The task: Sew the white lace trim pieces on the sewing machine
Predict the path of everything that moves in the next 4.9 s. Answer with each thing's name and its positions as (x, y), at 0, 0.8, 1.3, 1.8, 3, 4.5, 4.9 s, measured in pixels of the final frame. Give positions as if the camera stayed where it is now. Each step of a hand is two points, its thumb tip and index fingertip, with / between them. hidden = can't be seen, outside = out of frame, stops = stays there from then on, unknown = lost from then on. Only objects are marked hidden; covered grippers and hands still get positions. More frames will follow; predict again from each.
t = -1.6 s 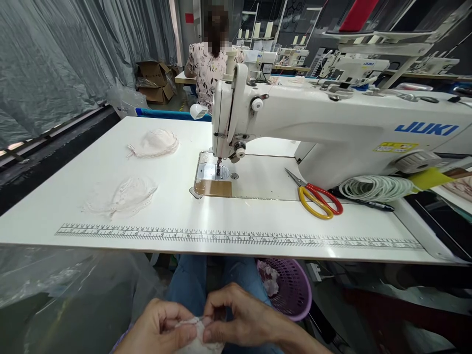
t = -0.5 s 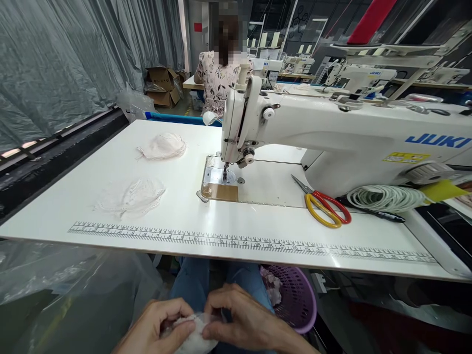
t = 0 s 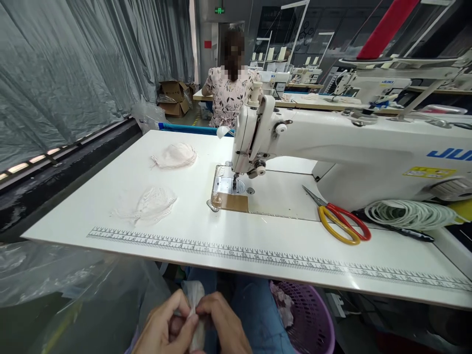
white lace fabric piece: (194, 315) (199, 337) outside outside outside outside outside
left hand: (206, 311)/(187, 324) (183, 322)/(192, 323) outside (189, 350)/outside outside outside outside
right hand: (193, 335)/(199, 317) (214, 322)/(220, 326) outside/(211, 347) (216, 346)/(219, 343) outside outside outside

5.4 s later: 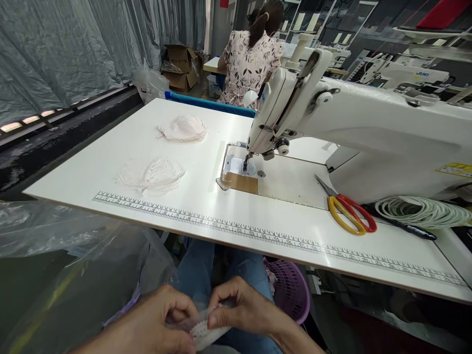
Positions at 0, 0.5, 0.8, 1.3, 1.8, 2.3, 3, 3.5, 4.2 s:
white lace fabric piece: (204, 330) (201, 326) (205, 328) (209, 331) (218, 332) (211, 331) (217, 320) (217, 323) (216, 328)
red and yellow scissors: (345, 207) (345, 207) (345, 207) (345, 207) (345, 207) (345, 207) (345, 207) (345, 205) (260, 317)
left hand: (197, 350)/(198, 341) (195, 337)/(185, 339) (208, 337)/(198, 332) (214, 329)/(201, 320) (216, 336)/(202, 320) (221, 320)/(208, 317) (217, 330)/(199, 329) unknown
right hand: (205, 330)/(206, 327) (209, 338)/(210, 328) (203, 343)/(205, 328) (209, 337)/(212, 330) (215, 341)/(218, 334) (214, 321)/(218, 322) (228, 341)/(226, 337) (352, 212)/(350, 209) (279, 351)/(262, 301)

